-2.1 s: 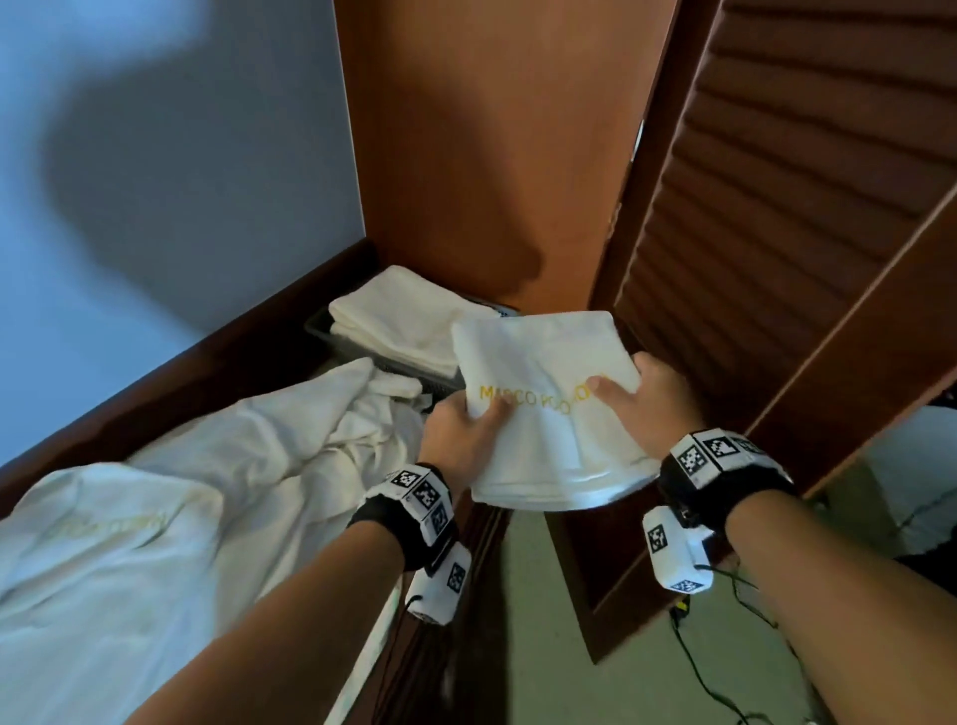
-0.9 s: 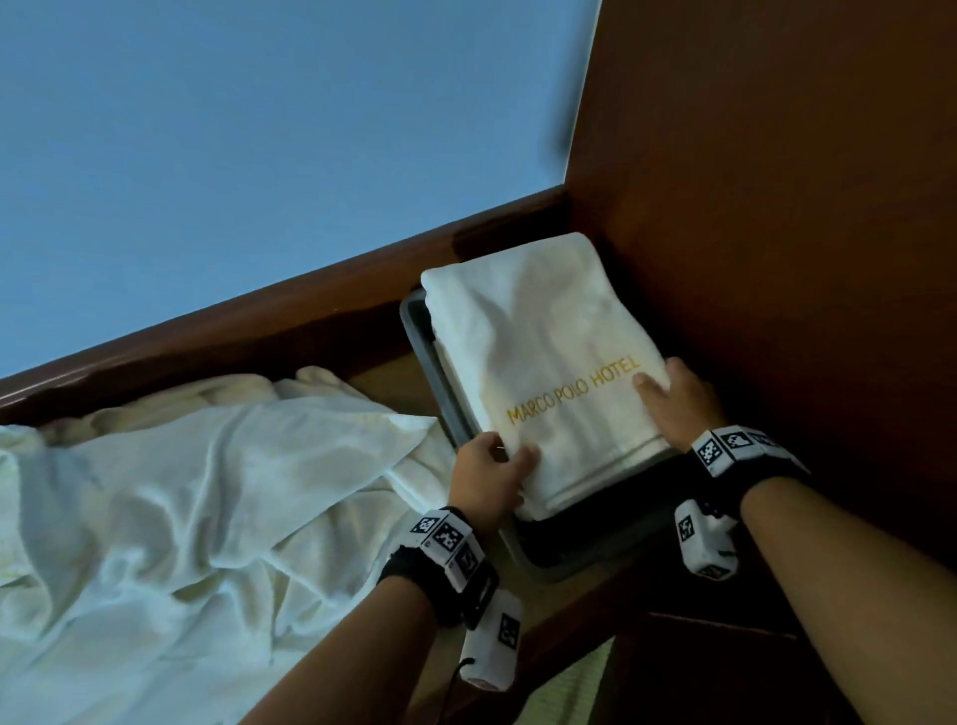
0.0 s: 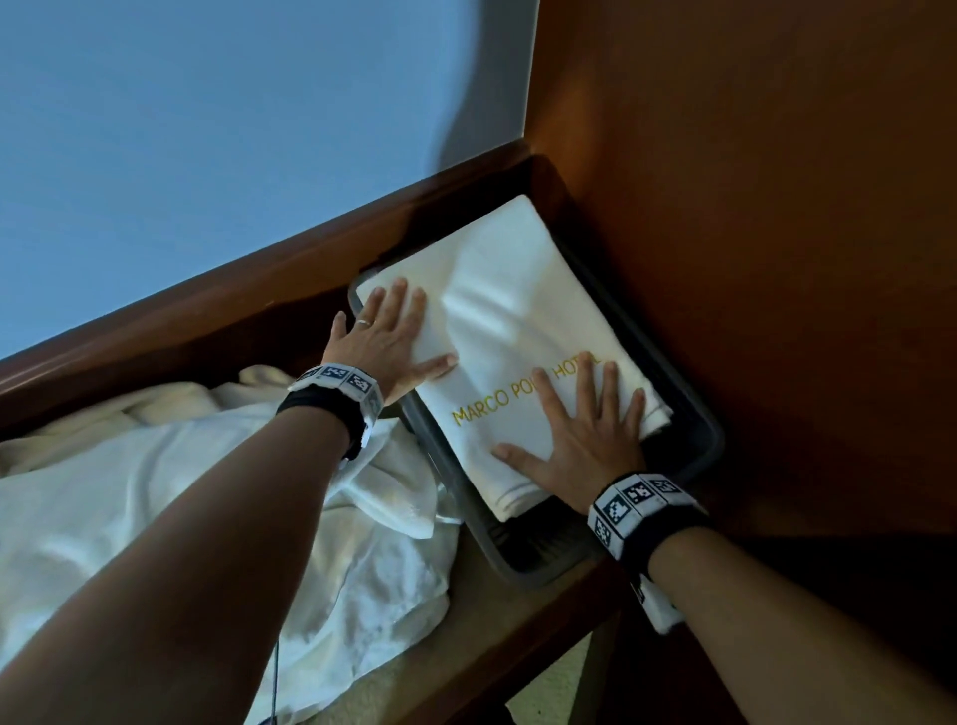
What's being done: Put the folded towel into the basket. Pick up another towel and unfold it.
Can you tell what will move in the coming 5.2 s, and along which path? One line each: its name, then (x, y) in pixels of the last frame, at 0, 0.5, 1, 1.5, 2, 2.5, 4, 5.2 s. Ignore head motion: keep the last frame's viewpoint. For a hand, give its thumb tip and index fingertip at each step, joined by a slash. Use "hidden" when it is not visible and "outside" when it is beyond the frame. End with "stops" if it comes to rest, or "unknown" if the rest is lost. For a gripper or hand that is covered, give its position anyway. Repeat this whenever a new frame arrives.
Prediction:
large white hotel towel: (127, 508) (127, 508) (127, 508) (114, 644) (3, 654) outside outside outside
left hand: (453, 357)/(420, 290) (381, 430)/(376, 375) outside outside outside unknown
right hand: (500, 446)/(543, 367) (516, 501)/(575, 421) (185, 650)/(223, 650) outside outside unknown

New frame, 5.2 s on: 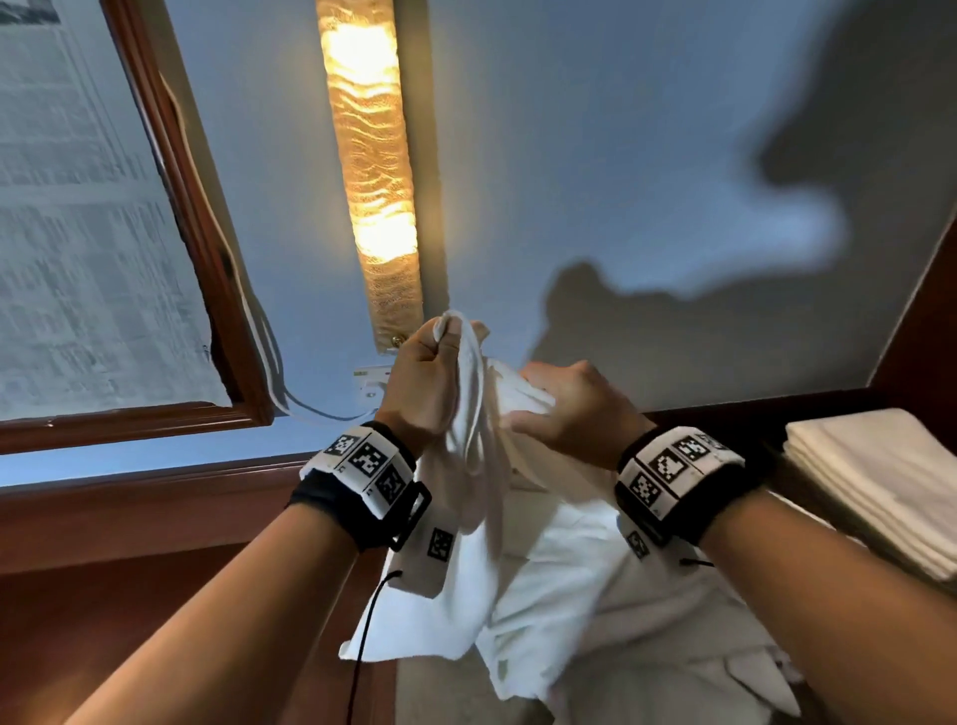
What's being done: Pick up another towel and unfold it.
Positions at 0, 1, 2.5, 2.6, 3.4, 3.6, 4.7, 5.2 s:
large white hotel towel: (471, 508) outside outside outside hidden hidden outside outside
left hand: (457, 321)/(483, 327) (91, 567)/(103, 651) unknown
right hand: (504, 414)/(545, 406) outside (304, 579)/(361, 604) (40, 578)/(102, 635) unknown

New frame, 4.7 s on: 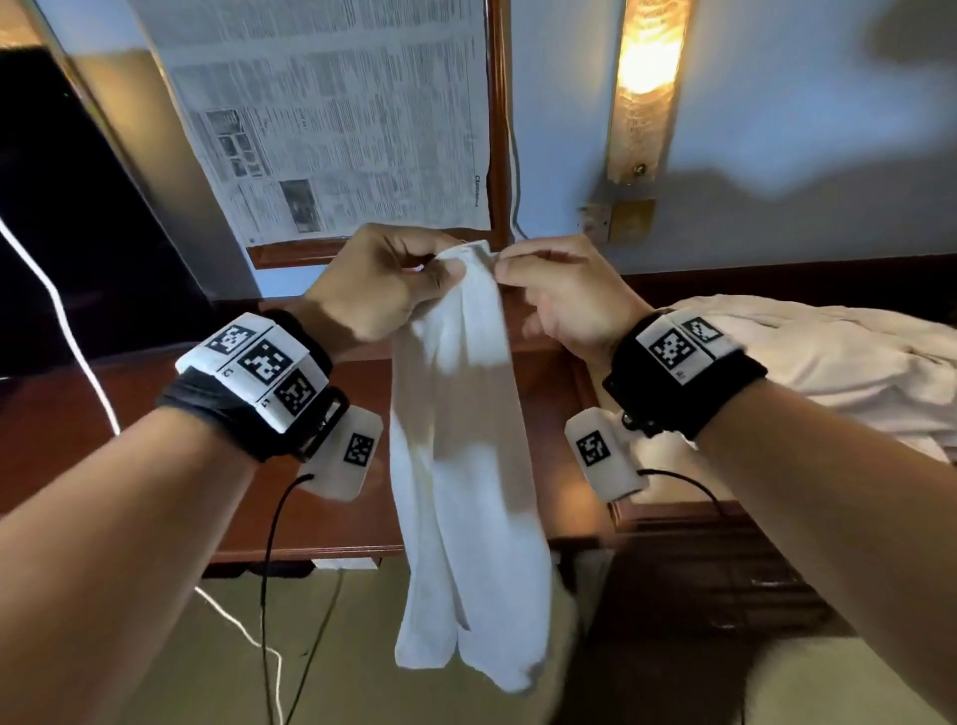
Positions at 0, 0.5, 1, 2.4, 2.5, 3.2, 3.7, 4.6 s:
large white hotel towel: (468, 463) (489, 447) (502, 474) (582, 502) (594, 502) (574, 484) (587, 457) (462, 502)
left hand: (459, 266)/(484, 260) (417, 246)/(436, 245) (330, 274)/(340, 284) (543, 299)/(548, 319) (573, 315)/(588, 334) (509, 337)/(505, 369) (484, 437)/(486, 456) (404, 424)/(396, 422)
right hand: (491, 275)/(482, 285) (573, 401)/(591, 408) (724, 474)/(715, 478) (661, 490)/(647, 461) (618, 412)/(612, 377) (557, 256)/(525, 253) (622, 242)/(598, 235) (468, 343)/(448, 351)

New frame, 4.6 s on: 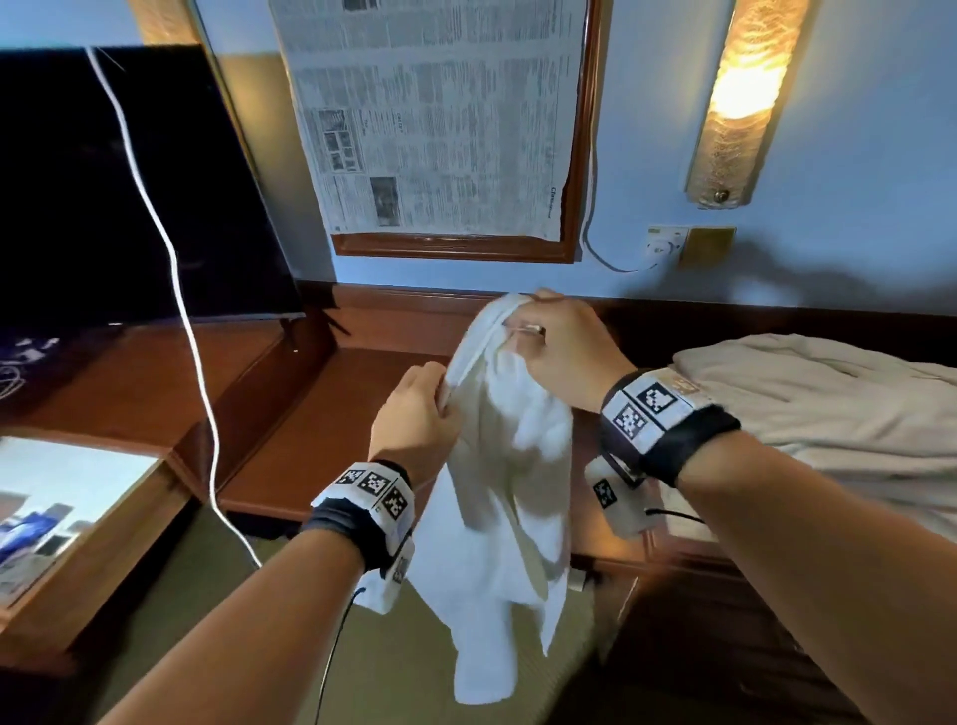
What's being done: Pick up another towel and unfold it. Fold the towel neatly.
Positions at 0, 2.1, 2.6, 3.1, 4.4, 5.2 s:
large white hotel towel: (496, 486) (421, 460) (453, 395) (449, 456) (454, 436) (455, 421)
right hand: (524, 335)/(504, 340) (648, 385)/(651, 378) (607, 325)/(620, 323) (537, 470)/(556, 452) (525, 454)/(547, 439) (514, 479)/(536, 459)

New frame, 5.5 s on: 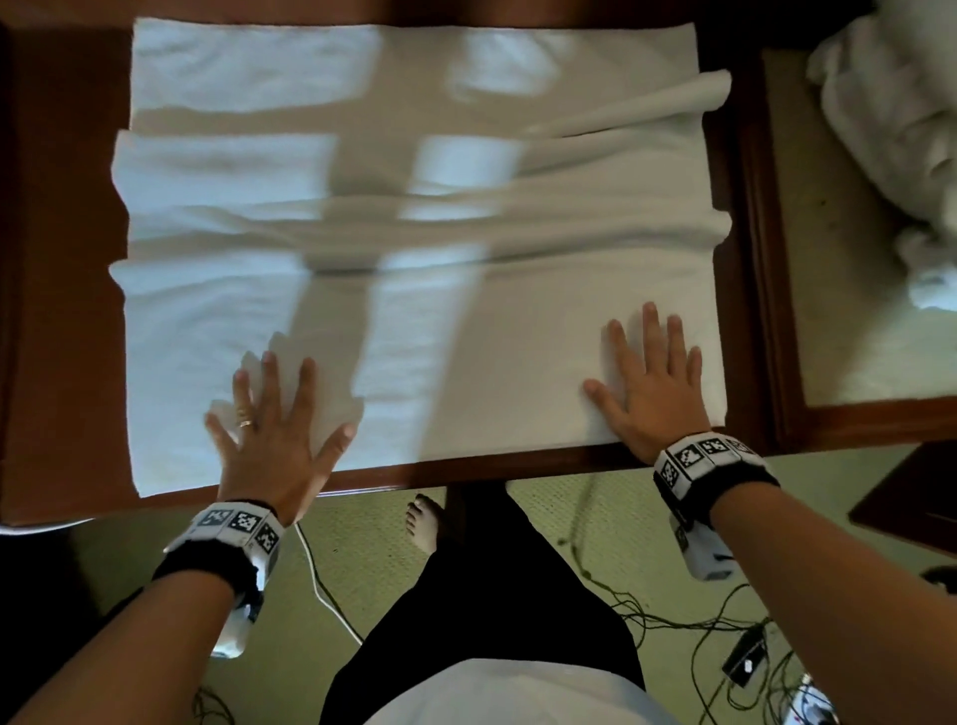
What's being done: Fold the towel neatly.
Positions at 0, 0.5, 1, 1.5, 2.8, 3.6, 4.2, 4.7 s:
large white hotel towel: (423, 251) (424, 258) (436, 277) (439, 298) (431, 273) stops
left hand: (348, 429)/(308, 367) (349, 505)/(314, 415) (238, 508)/(244, 499) (155, 432)/(147, 454) (356, 367)/(321, 310) (472, 366)/(463, 302) (308, 347)/(265, 297) (339, 397)/(321, 371)
right hand: (589, 384)/(612, 324) (596, 476)/(599, 396) (667, 472)/(656, 455) (711, 392)/(695, 386) (528, 341)/(548, 285) (505, 332)/(512, 279) (497, 331)/(502, 273) (550, 379)/(565, 333)

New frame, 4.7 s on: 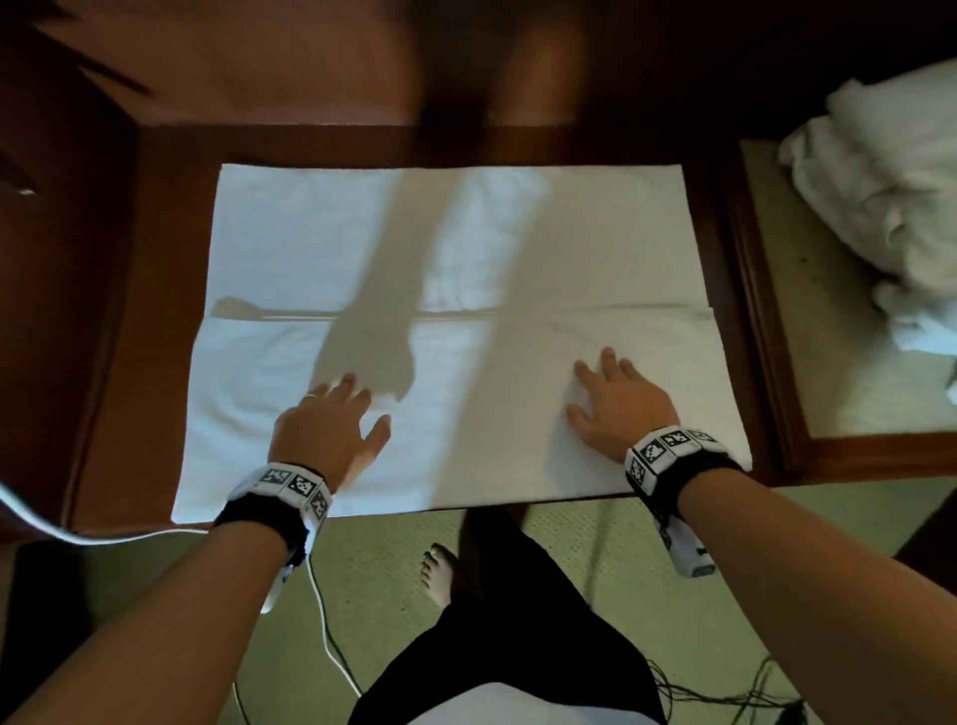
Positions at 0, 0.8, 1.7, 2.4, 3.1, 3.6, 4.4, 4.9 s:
large white hotel towel: (456, 336) (466, 361) (459, 333) (456, 366) (456, 372) stops
left hand: (383, 416)/(365, 395) (352, 209)/(353, 170) (285, 214)/(260, 226) (339, 448)/(351, 402) (311, 458)/(306, 407) (261, 456)/(253, 431) (418, 407)/(403, 359) (420, 404)/(394, 352)
right hand: (571, 405)/(583, 365) (607, 199)/(590, 179) (643, 225)/(652, 234) (659, 445)/(634, 406) (622, 473)/(600, 429) (520, 448)/(524, 403) (457, 403)/(461, 351) (686, 384)/(702, 363)

